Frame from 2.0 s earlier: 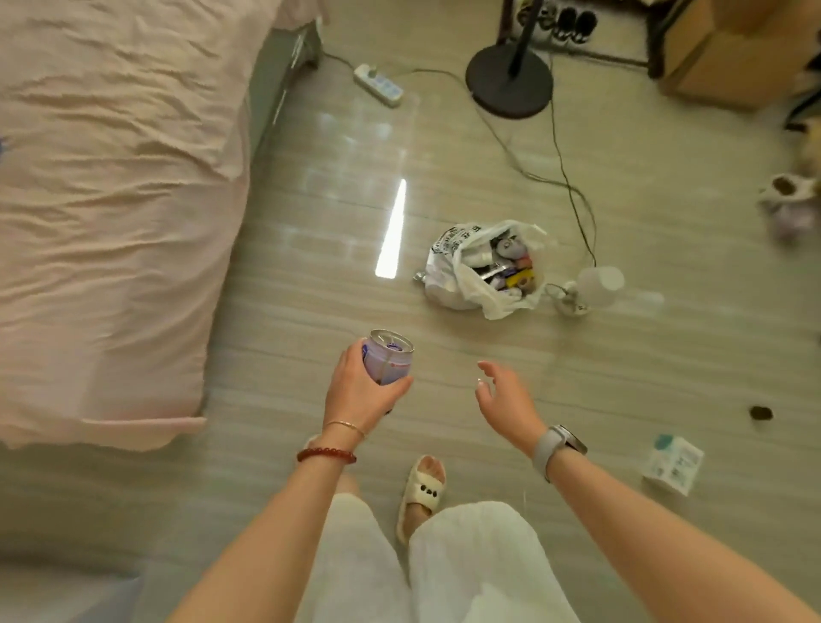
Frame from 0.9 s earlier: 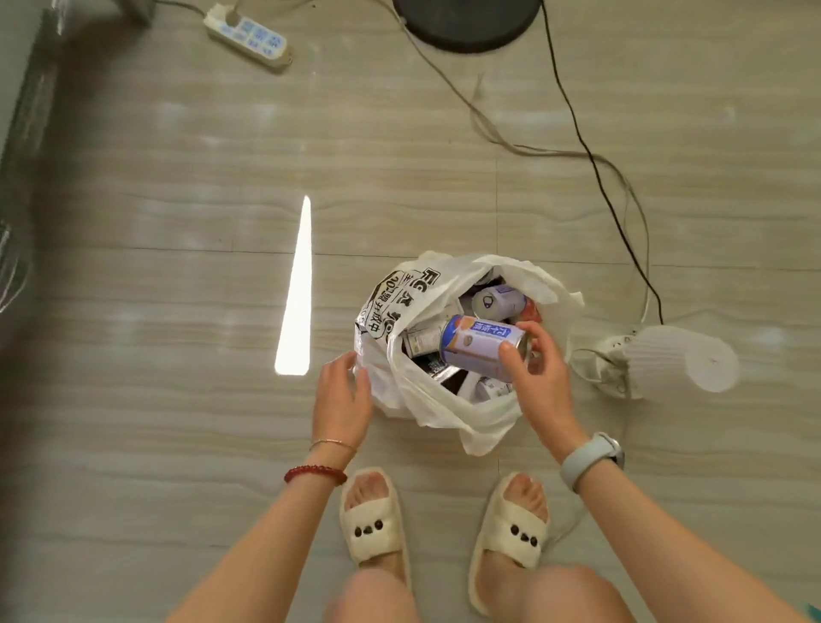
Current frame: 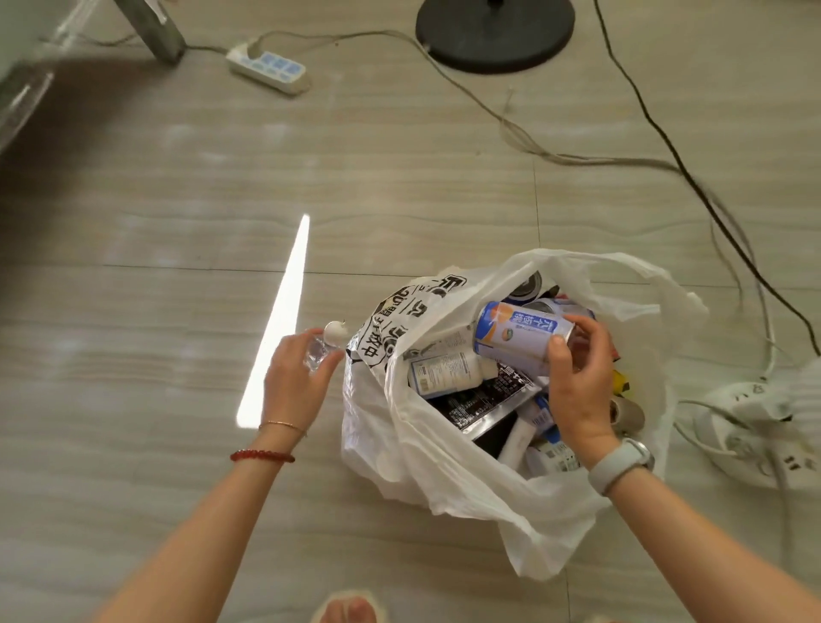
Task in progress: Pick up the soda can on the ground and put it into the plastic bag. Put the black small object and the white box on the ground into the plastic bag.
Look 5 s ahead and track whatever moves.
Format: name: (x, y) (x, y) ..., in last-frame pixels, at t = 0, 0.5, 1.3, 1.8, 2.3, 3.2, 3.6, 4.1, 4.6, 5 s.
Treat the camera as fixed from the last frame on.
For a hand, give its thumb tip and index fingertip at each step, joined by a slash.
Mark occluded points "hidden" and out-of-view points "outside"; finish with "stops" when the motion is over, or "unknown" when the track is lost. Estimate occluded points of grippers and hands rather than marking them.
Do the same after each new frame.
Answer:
purple soda can: (522, 338) (600, 421) (479, 309) stops
white plastic bag: (507, 405) (507, 405) (492, 384) (484, 358) (450, 309) (477, 298) (469, 281) stops
small clear container with white cap: (323, 344) (530, 412) (530, 399) hidden hidden hidden hidden hidden hidden hidden
left hand: (338, 352)/(323, 331) (518, 438)/(513, 401) (555, 447)/(539, 455) (445, 325)/(448, 329) (384, 277)/(384, 285) (486, 367)/(474, 341) unknown
right hand: (552, 333)/(560, 313) (621, 402)/(617, 374) (623, 394)/(670, 361) (711, 274)/(687, 292) (617, 245)/(609, 250) (758, 402)/(698, 392) unknown

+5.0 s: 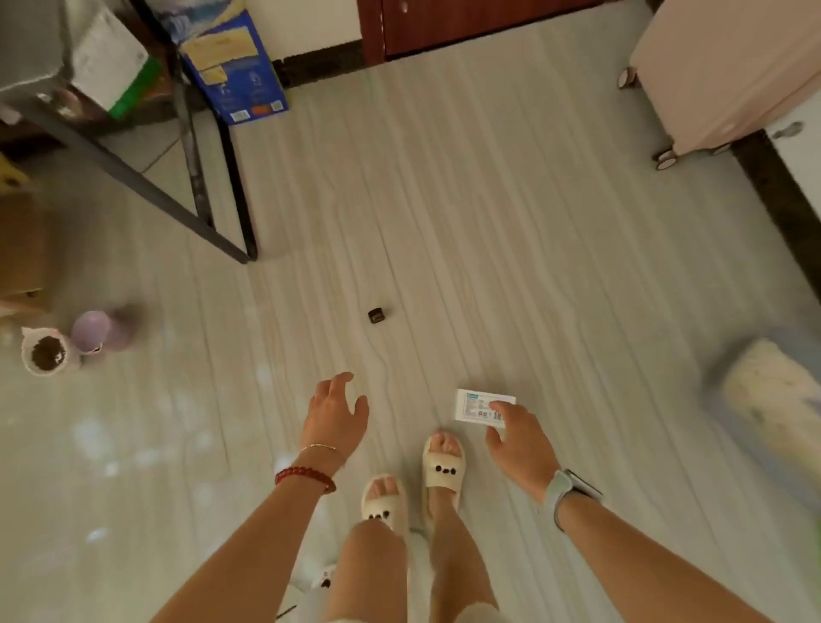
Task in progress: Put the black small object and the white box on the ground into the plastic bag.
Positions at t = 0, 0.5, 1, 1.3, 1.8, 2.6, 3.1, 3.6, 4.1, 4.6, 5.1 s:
small black jar: (376, 315) (376, 315) (396, 325) (440, 300) (784, 361) outside outside outside outside outside outside
white and teal box: (484, 409) (484, 409) (470, 379) (500, 343) (783, 516) outside outside outside outside outside outside
left hand: (362, 396)/(349, 372) (383, 340)/(371, 313) (401, 326)/(395, 318) (447, 307)/(443, 294) (783, 381)/(789, 345) outside outside outside outside outside outside
right hand: (489, 426)/(492, 401) (458, 423)/(452, 383) (454, 393)/(463, 364) (480, 350)/(511, 327) (801, 506)/outside outside outside outside outside outside outside

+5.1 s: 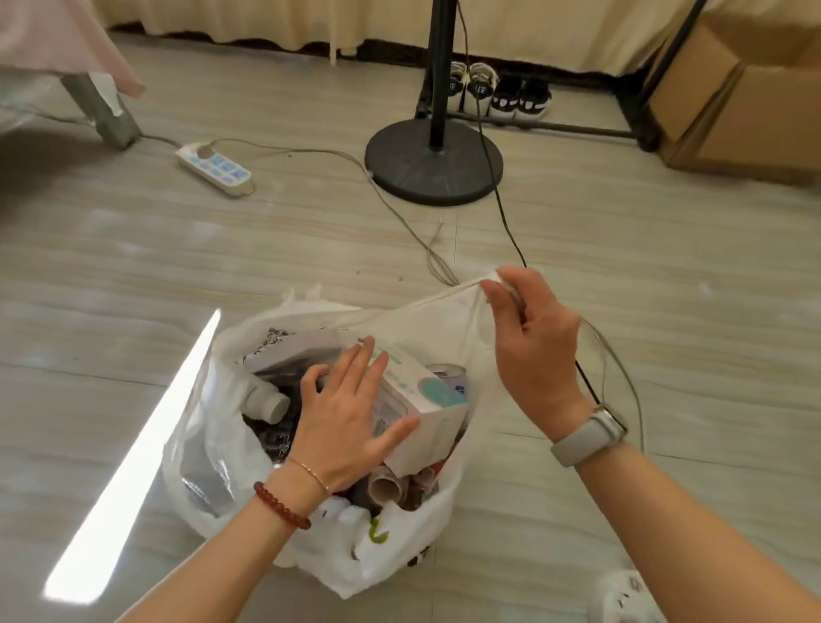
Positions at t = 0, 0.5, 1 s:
white plastic bag: (327, 443) (333, 457) (323, 464)
left hand: (417, 408)/(382, 367) (406, 439)/(385, 413) (438, 428)/(415, 380)
right hand: (493, 275)/(492, 279) (489, 370)/(485, 371) (496, 263)/(491, 262)

